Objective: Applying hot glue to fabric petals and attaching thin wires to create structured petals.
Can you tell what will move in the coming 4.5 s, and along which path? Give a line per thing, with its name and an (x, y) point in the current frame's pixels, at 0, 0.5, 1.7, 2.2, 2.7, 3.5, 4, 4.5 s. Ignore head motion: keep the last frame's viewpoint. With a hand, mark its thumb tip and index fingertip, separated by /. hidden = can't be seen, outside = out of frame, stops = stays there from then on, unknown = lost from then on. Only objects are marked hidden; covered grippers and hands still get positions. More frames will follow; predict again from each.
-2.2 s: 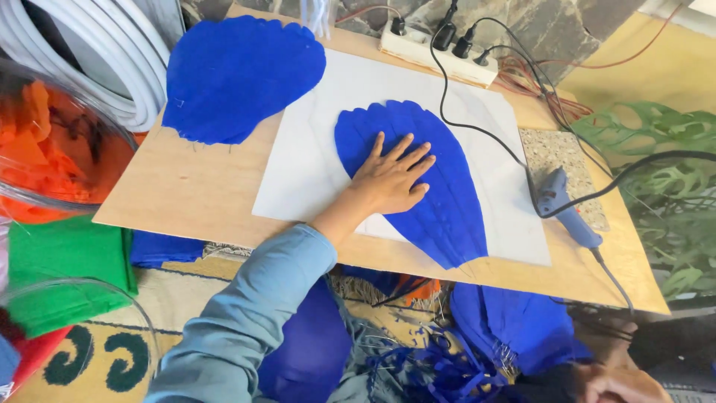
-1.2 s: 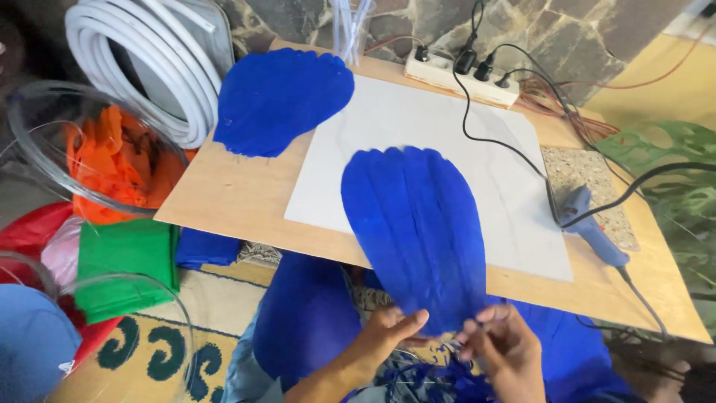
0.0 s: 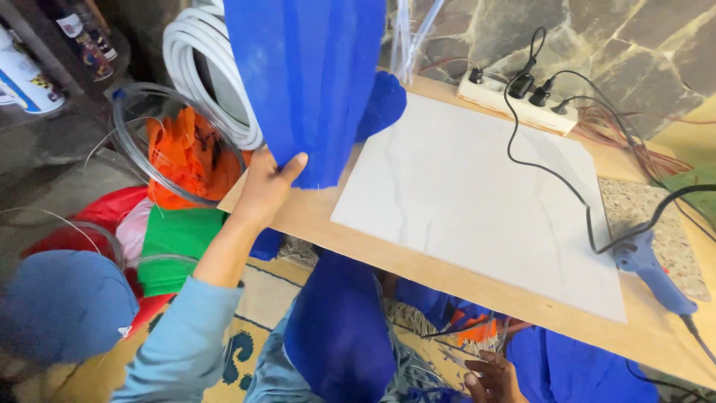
blue fabric petal with wire ribs: (308, 67) (319, 59) (320, 72) (337, 120) hidden hidden (365, 183) (365, 183)
plain blue scalloped fabric petal: (339, 330) (339, 330) (339, 330) (339, 330) (339, 330) (360, 338) stops
left hand: (303, 160)/(303, 151) (311, 109)/(312, 103) (300, 115)/(306, 98) (324, 150)/(331, 132) unknown

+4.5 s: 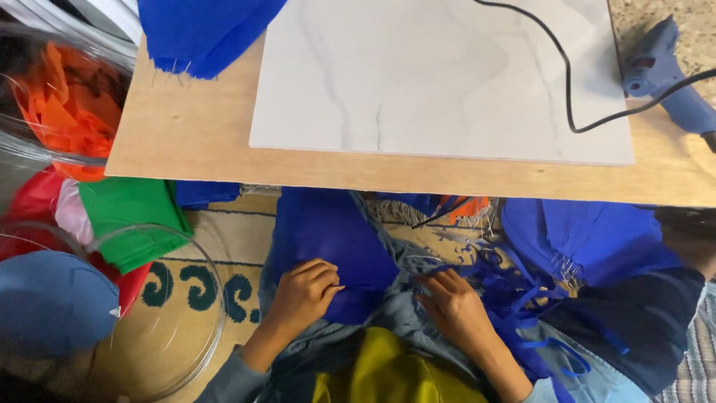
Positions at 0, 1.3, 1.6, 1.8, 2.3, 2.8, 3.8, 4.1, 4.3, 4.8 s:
plain blue scalloped fabric petal: (333, 249) (363, 138) outside outside (419, 64) (415, 74) stops
left hand: (338, 286)/(337, 284) (263, 68)/(239, 71) unknown
right hand: (421, 299)/(416, 279) (525, 111)/(532, 102) (682, 28)/outside (553, 118)/(552, 106) (510, 161)/(516, 124) (495, 272)/(493, 256) (436, 248)/(441, 243) (434, 253)/(435, 247) (445, 248)/(444, 246) (457, 252)/(461, 248)

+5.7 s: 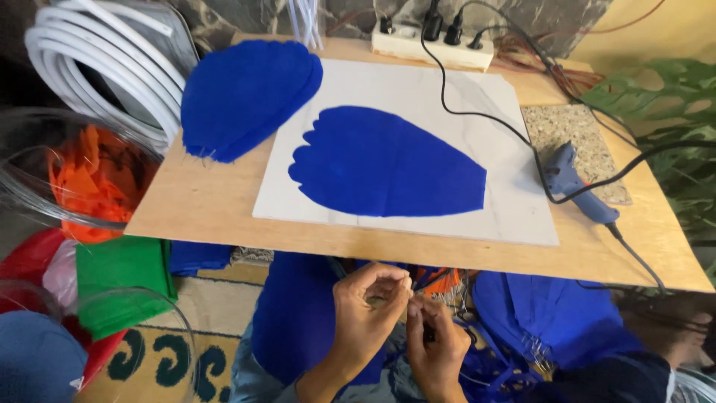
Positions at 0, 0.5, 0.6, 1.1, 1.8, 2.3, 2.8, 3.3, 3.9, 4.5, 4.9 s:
thin silver wire: (411, 293) (412, 296) (412, 297) (406, 285) (403, 274) (406, 277) (376, 243) (390, 249) (379, 234) (396, 225) (379, 226)
left hand: (411, 287)/(409, 283) (411, 287)/(411, 280) (409, 288)/(410, 279) (393, 265)/(391, 251) (402, 277)/(396, 258) (406, 283)/(399, 254) (383, 258)/(377, 239) (402, 276)/(397, 263) (392, 270)/(386, 245) (408, 286)/(406, 272) (398, 281)/(395, 267)

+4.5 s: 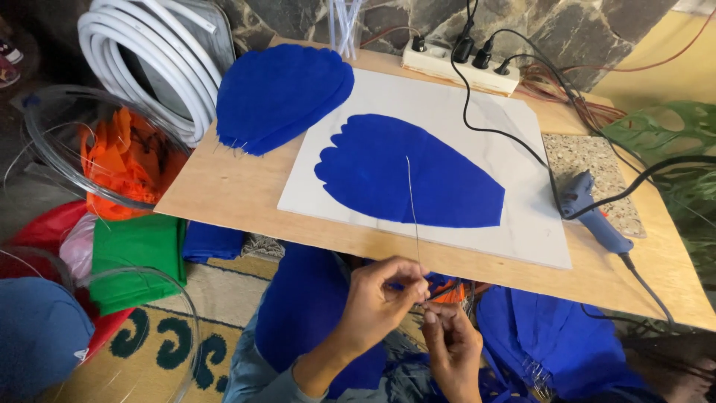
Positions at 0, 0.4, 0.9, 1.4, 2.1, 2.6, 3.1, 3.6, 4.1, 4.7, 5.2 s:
thin silver wire: (416, 229) (400, 229) (402, 229) (384, 215) (383, 207) (388, 205) (386, 206) (378, 210) (384, 216) (413, 225) (417, 234)
left hand: (426, 286)/(425, 273) (417, 280)/(416, 267) (419, 279)/(419, 265) (415, 271)/(414, 264) (406, 258)/(404, 250) (410, 263)/(408, 259) (405, 252)/(402, 243) (381, 214)/(381, 207) (378, 197)/(374, 186) (406, 192)/(404, 179) (411, 192)/(409, 179)
right hand: (428, 316)/(424, 311) (426, 318)/(423, 310) (427, 315)/(422, 309) (426, 314)/(422, 305) (430, 318)/(423, 306) (421, 325)/(417, 318) (420, 324)/(417, 318) (414, 323)/(412, 319) (418, 312)/(419, 305) (434, 300)/(433, 281) (429, 300)/(428, 282)

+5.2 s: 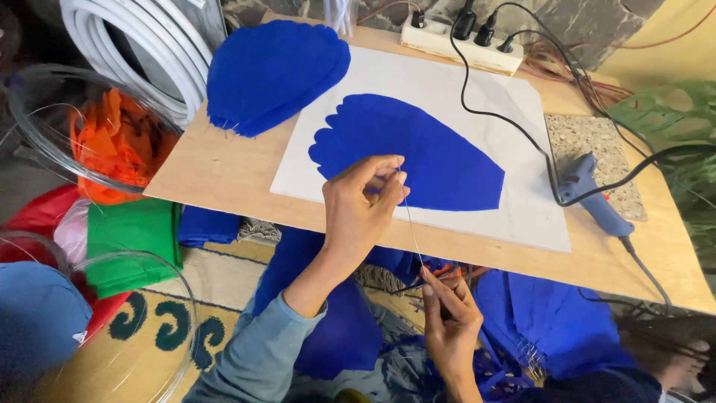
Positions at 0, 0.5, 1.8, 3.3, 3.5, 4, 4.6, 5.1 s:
thin silver wire: (411, 222) (414, 211) (408, 189) (404, 171) (383, 157) (393, 160) (401, 169) (461, 193)
left hand: (403, 179)/(401, 166) (417, 217)/(417, 205) (418, 211)/(417, 201) (421, 220)/(421, 216) (406, 203)/(404, 200) (416, 212)/(416, 210) (422, 226)/(420, 225) (419, 166)/(415, 159)
right hand: (423, 288)/(421, 270) (427, 286)/(426, 274) (433, 291)/(439, 276) (429, 287)/(432, 276) (441, 283)/(443, 271) (428, 285)/(429, 274) (433, 286)/(440, 268) (489, 286)/(490, 276)

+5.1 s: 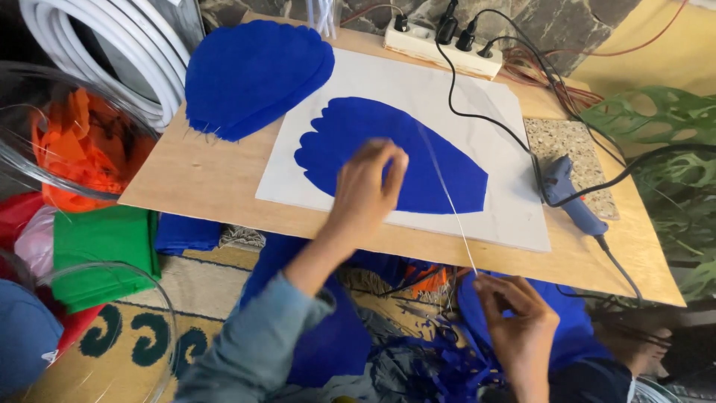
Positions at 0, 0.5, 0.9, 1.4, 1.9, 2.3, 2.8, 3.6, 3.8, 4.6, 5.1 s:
plain blue scalloped fabric petal: (392, 157) (401, 163) (399, 163) (394, 163) (394, 163) (394, 163) (394, 163) (394, 163) (394, 163) (392, 174) (393, 180)
thin silver wire: (447, 196) (455, 175) (431, 159) (427, 164) (426, 166) (428, 170) (429, 171) (428, 172) (430, 172) (424, 188) (423, 196)
blue hot glue gun: (567, 196) (567, 196) (567, 196) (567, 196) (567, 196) (567, 196) (567, 196) (567, 196) (567, 196) (571, 191) (547, 218)
left hand: (408, 170)/(404, 162) (395, 160)/(404, 136) (407, 144)/(406, 129) (405, 150)/(410, 131) (404, 152)/(406, 128) (402, 153)/(404, 129) (402, 152)/(405, 130) (402, 153)/(404, 128) (402, 152)/(404, 128) (425, 168)/(410, 133) (425, 172)/(411, 139)
right hand: (477, 290)/(478, 280) (499, 252)/(497, 232) (474, 226)/(468, 210) (472, 226)/(463, 211) (470, 235)/(466, 215) (472, 240)/(468, 225) (488, 244)/(480, 226) (490, 263)/(471, 231) (489, 264)/(470, 233) (576, 225)/(595, 197) (553, 238)/(565, 216)

